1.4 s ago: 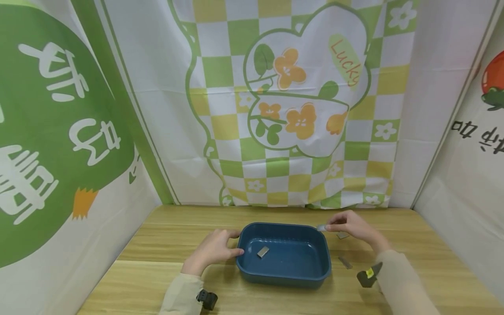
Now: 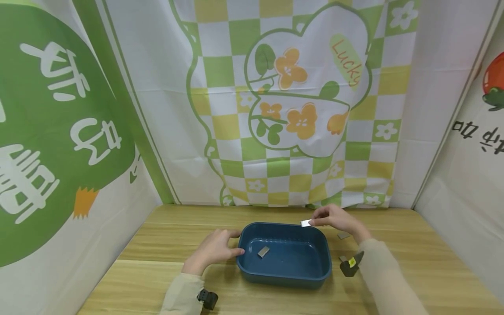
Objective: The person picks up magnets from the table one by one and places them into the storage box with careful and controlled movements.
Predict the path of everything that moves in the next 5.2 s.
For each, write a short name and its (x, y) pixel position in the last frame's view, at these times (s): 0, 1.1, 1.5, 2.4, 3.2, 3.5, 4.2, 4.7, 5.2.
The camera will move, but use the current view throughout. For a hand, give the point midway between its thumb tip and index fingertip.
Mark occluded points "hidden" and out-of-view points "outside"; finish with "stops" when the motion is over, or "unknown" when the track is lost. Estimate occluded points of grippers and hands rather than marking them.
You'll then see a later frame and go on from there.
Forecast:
small silver rectangular magnet: (306, 223) (291, 225) (287, 228) (285, 236) (265, 250) stops
right hand: (302, 221) (288, 222) (283, 225) (282, 232) (280, 230) (284, 225) (292, 224) (301, 224) (311, 227)

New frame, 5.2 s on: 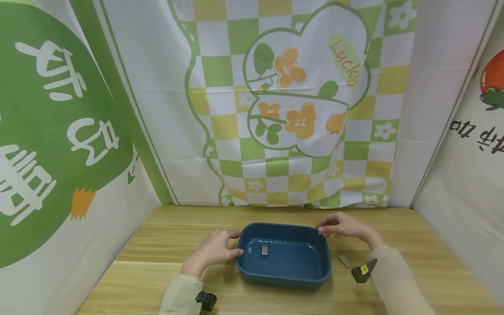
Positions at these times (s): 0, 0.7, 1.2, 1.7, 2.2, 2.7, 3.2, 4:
right hand: (310, 226) (322, 231) (329, 235) (339, 239) (349, 245) (357, 253) (365, 262) (372, 269)

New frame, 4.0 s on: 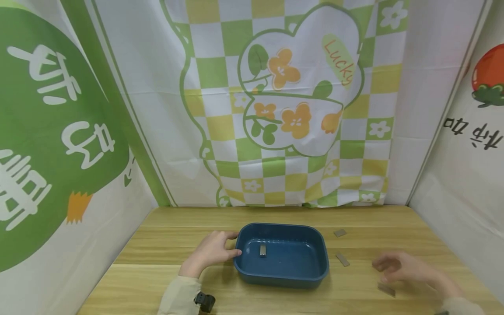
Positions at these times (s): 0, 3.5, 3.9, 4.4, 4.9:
small silver rectangular magnet: (386, 290) hidden hidden (382, 280) (381, 276)

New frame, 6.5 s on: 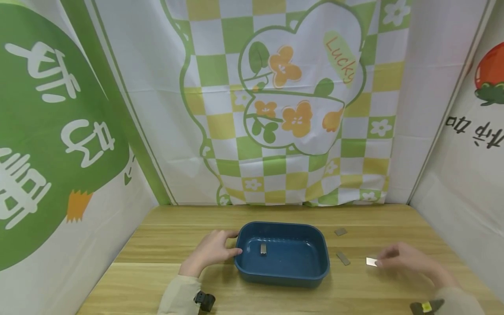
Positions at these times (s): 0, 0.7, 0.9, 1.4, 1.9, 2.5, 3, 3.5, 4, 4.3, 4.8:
small silver rectangular magnet: (373, 262) (366, 256) (364, 253) (355, 248) (348, 244) (337, 243) (328, 238) (319, 237) (311, 236) (306, 236) (298, 237)
right hand: (369, 260) (362, 252) (359, 249) (351, 244) (344, 241) (333, 240) (324, 236) (315, 234) (307, 233) (303, 233) (295, 234)

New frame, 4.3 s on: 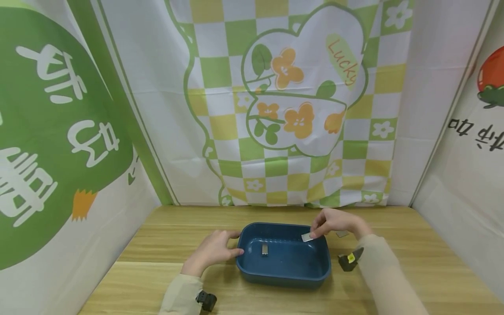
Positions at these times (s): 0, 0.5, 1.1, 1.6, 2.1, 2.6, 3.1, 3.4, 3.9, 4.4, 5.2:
small silver rectangular magnet: (308, 237) (300, 238) (292, 239) (288, 243) (285, 246) (275, 252) stops
right hand: (304, 233) (296, 234) (289, 236) (285, 239) (283, 243) (282, 239) (289, 231) (293, 230) (301, 228) (311, 224) (324, 222)

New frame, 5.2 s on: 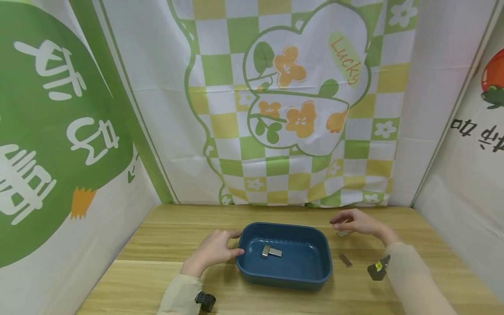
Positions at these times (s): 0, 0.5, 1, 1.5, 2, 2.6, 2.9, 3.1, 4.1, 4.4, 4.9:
right hand: (325, 222) (328, 223) (332, 223) (335, 226) (336, 228) (334, 230) stops

